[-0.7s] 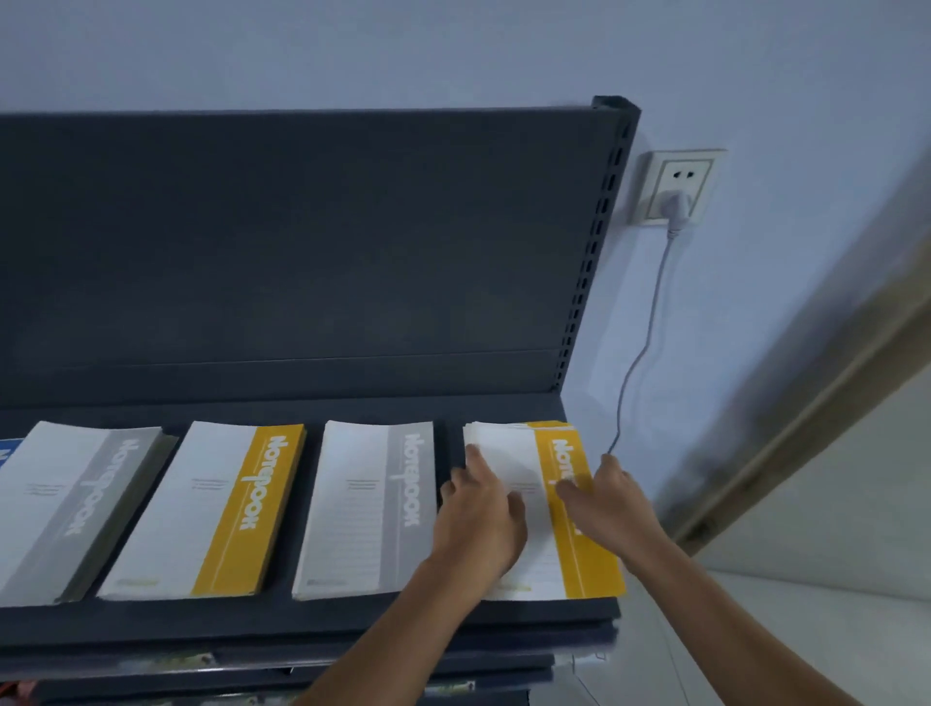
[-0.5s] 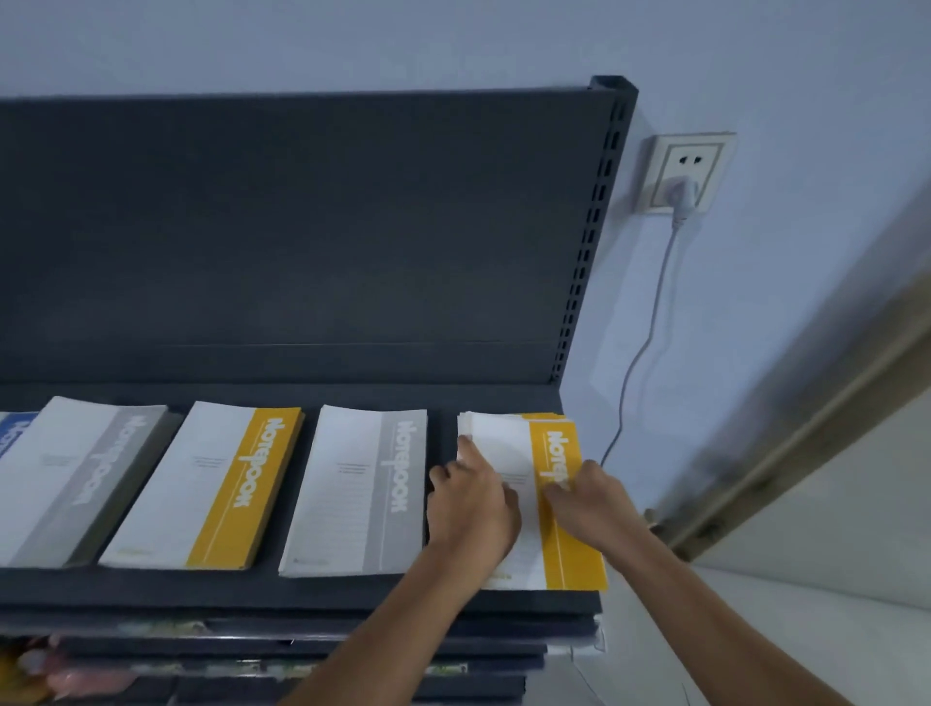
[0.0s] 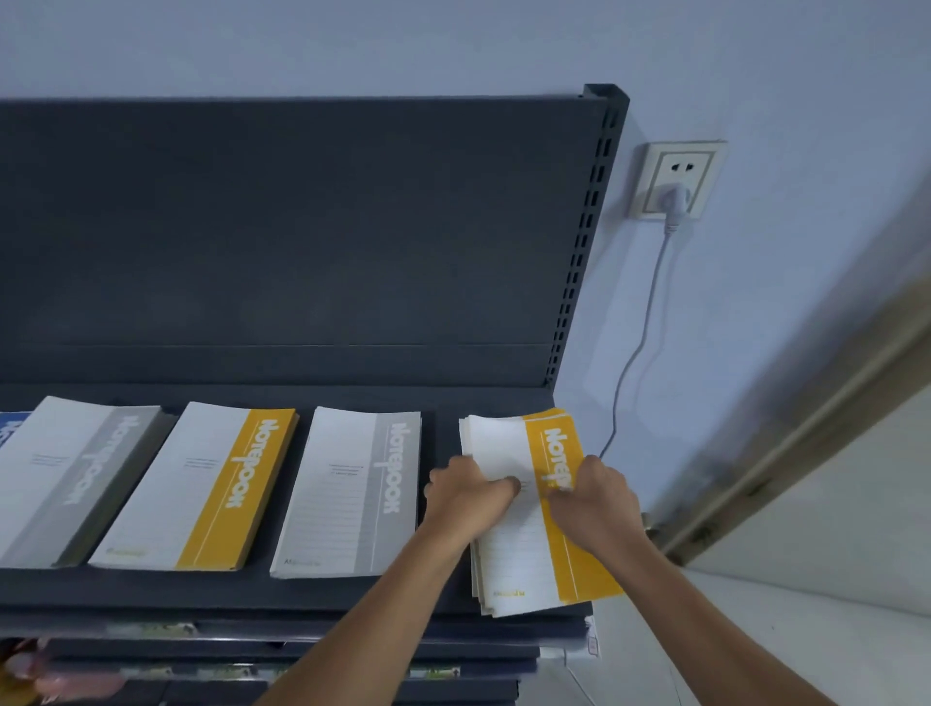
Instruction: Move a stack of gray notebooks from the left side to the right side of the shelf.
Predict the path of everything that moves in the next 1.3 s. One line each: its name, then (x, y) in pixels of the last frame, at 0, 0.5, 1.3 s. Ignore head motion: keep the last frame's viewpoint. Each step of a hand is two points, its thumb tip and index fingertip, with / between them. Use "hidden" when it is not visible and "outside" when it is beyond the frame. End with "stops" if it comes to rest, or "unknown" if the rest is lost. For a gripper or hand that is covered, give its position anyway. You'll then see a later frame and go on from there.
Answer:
stack of white and yellow notebooks: (534, 509) (515, 432) (516, 462)
left hand: (514, 484)/(492, 477) (481, 451)/(449, 384) (485, 446)/(462, 429)
right hand: (561, 488)/(571, 487) (530, 452)/(565, 427) (549, 458)/(559, 439)

